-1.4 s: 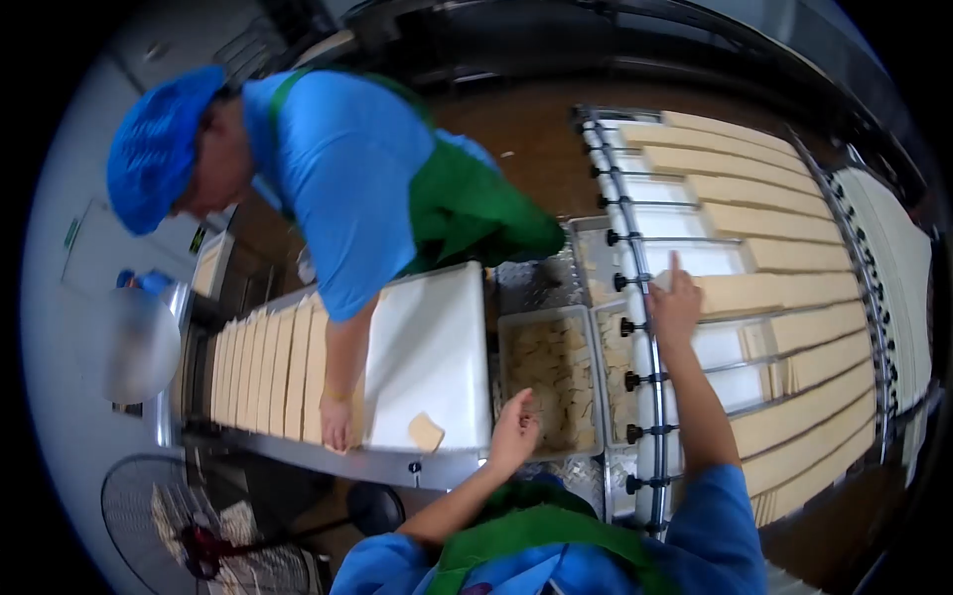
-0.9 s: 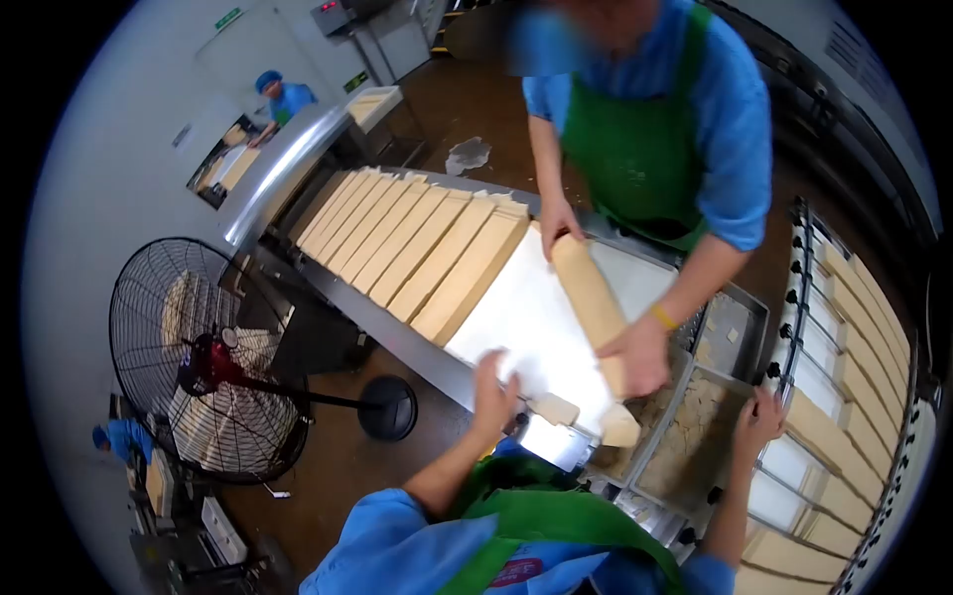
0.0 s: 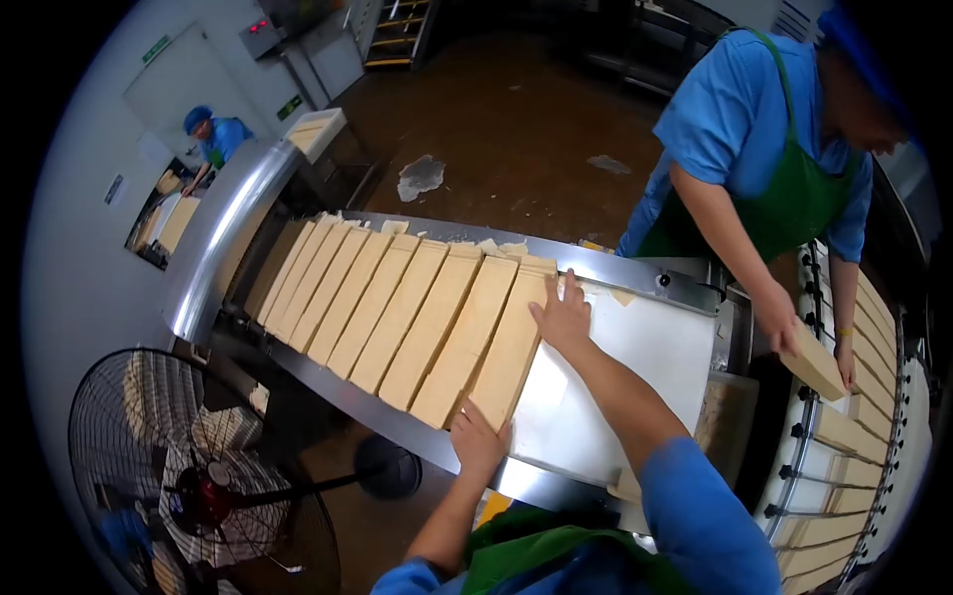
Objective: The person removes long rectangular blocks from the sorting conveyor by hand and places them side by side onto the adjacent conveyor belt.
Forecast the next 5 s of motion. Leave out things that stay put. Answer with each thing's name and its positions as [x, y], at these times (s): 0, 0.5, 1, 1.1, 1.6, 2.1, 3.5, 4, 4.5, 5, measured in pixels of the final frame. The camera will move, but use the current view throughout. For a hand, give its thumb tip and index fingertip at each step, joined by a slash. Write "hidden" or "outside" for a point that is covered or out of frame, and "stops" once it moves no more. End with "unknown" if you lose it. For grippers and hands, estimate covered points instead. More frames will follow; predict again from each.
long beige rectangular block of stacked sheets: [511, 347] [546, 367] [691, 431] [729, 451] [794, 492] [801, 493] [808, 486] [844, 508] stops
left hand: [507, 424]/[464, 399] [526, 438]/[490, 407] [641, 474]/[634, 435] [671, 482]/[679, 442] [781, 516]/[808, 477] [795, 512]/[813, 483] [774, 498]/[796, 476] [685, 509]/[695, 493] [682, 508]/[685, 496] [641, 477]/[611, 454]
right hand: [535, 307]/[555, 278] [567, 315]/[597, 289] [732, 409]/[760, 412] [771, 440]/[791, 448] [830, 491]/[824, 500] [836, 495]/[832, 500] [864, 483]/[870, 492] [822, 469]/[834, 453] [774, 457]/[768, 458] [783, 462]/[775, 462]

